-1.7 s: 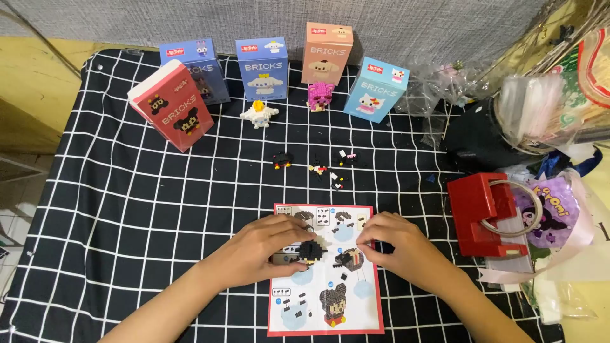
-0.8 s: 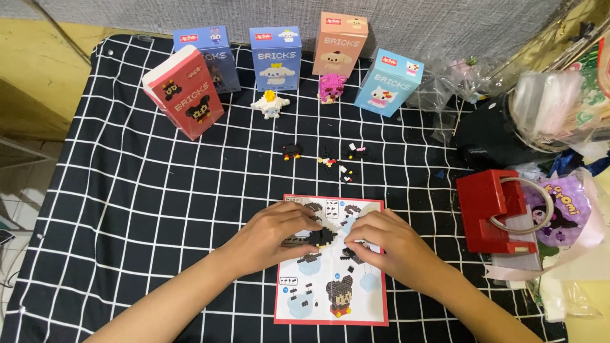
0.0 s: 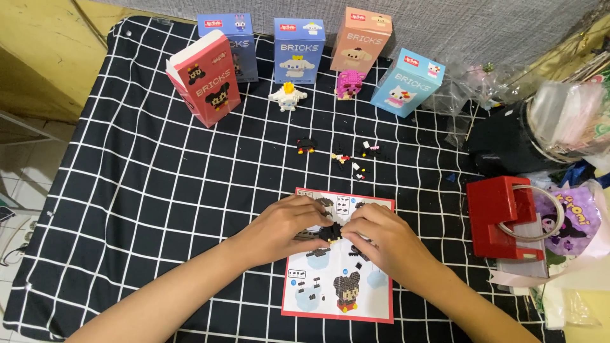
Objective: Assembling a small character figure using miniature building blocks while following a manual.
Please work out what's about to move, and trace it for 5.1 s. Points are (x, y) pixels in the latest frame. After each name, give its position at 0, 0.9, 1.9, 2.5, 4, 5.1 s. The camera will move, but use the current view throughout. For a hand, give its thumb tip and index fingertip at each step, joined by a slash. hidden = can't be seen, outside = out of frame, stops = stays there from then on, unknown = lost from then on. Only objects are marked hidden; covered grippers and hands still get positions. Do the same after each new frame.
left hand: (326, 249)/(332, 225) (327, 244)/(328, 227) (326, 245)/(327, 227) (332, 248)/(340, 224) (321, 238)/(343, 232) (328, 240)/(339, 216)
right hand: (348, 237)/(343, 234) (344, 230)/(347, 235) (350, 228)/(346, 228) (380, 254)/(374, 244) (372, 258)/(369, 247) (366, 269)/(361, 263)

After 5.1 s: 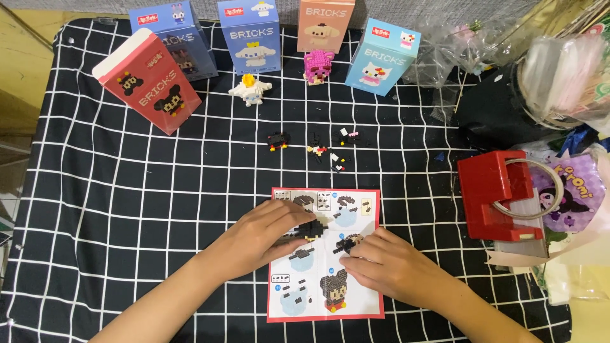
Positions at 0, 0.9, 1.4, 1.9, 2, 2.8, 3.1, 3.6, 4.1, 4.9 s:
black brick figure head: (310, 230) (309, 228) (309, 229) (308, 230) (310, 232) (315, 240) (315, 242) (309, 239) (305, 234) (305, 231)
left hand: (305, 244)/(313, 219) (304, 245)/(313, 219) (304, 246)/(313, 220) (305, 246)/(312, 223) (307, 248)/(313, 225) (317, 257)/(319, 229) (308, 264)/(317, 243) (306, 255)/(312, 235) (302, 250)/(306, 225) (303, 248)/(305, 223)
right hand: (351, 267)/(345, 263) (349, 271)/(346, 264) (348, 271)/(346, 263) (349, 271)/(345, 263) (347, 269)/(344, 260) (366, 222)/(363, 214) (372, 163)/(367, 152) (346, 157)/(346, 148) (344, 199)/(325, 180) (330, 233)/(316, 227)

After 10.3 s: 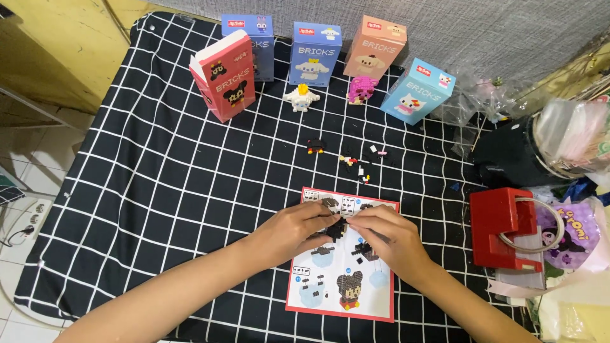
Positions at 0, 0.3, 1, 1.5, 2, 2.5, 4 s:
right hand: (356, 225)/(346, 221) (356, 230)/(347, 218) (358, 242)/(344, 224) (361, 236)/(354, 224) (349, 229)/(344, 220) (353, 219)/(349, 224) (349, 230)/(347, 230)

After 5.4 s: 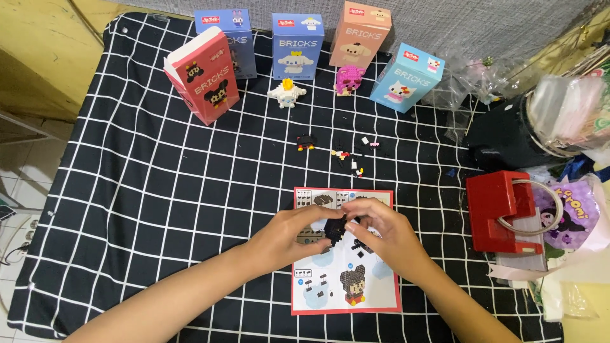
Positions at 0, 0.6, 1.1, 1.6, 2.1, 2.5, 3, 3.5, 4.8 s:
black brick figure head: (335, 229) (338, 224) (335, 223) (334, 215) (329, 213) (325, 211) (330, 215) (331, 218) (330, 221)
small black brick: hidden hidden hidden (355, 220) (350, 218) (346, 230) (347, 223) stops
left hand: (328, 245)/(341, 218) (339, 244)/(341, 208) (336, 239)/(342, 211) (333, 231)/(340, 203) (329, 227)/(338, 202) (327, 220)/(334, 197) (332, 228)/(337, 203) (334, 232)/(337, 207) (337, 234)/(336, 207)
right hand: (347, 226)/(342, 208) (346, 228)/(348, 214) (349, 232)/(348, 226) (359, 218)/(356, 211) (356, 229)/(355, 220) (353, 236)/(346, 229) (358, 232)/(353, 224) (353, 232)/(353, 229) (349, 232)/(353, 228)

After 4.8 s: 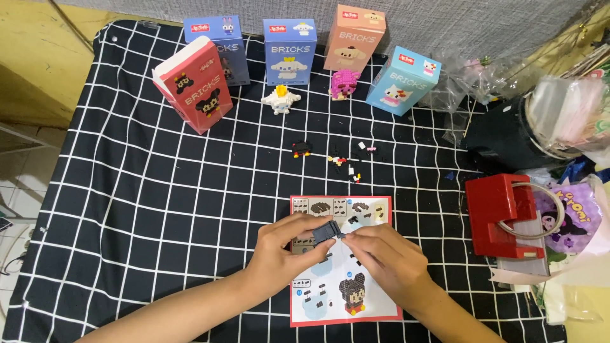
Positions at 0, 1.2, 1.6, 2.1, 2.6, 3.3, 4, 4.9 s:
black brick figure head: (326, 232) (333, 236) (326, 225) (319, 214) (317, 211) (328, 229) (330, 236) (328, 237)
small black brick: (340, 235) (348, 242) (358, 233) (368, 225) (356, 219) (347, 232) hidden hidden
left hand: (333, 245)/(331, 217) (336, 250)/(340, 225) (328, 231)/(336, 208) (326, 230)/(328, 198) (319, 224)/(321, 199) (329, 247)/(333, 216) (330, 253)/(337, 222) (331, 252)/(338, 225)
right hand: (346, 242)/(350, 240) (360, 248)/(355, 243) (365, 236)/(351, 223) (363, 234)/(357, 224) (368, 229)/(358, 215) (354, 240)/(351, 233) (351, 244)/(349, 238) (348, 247)/(344, 237)

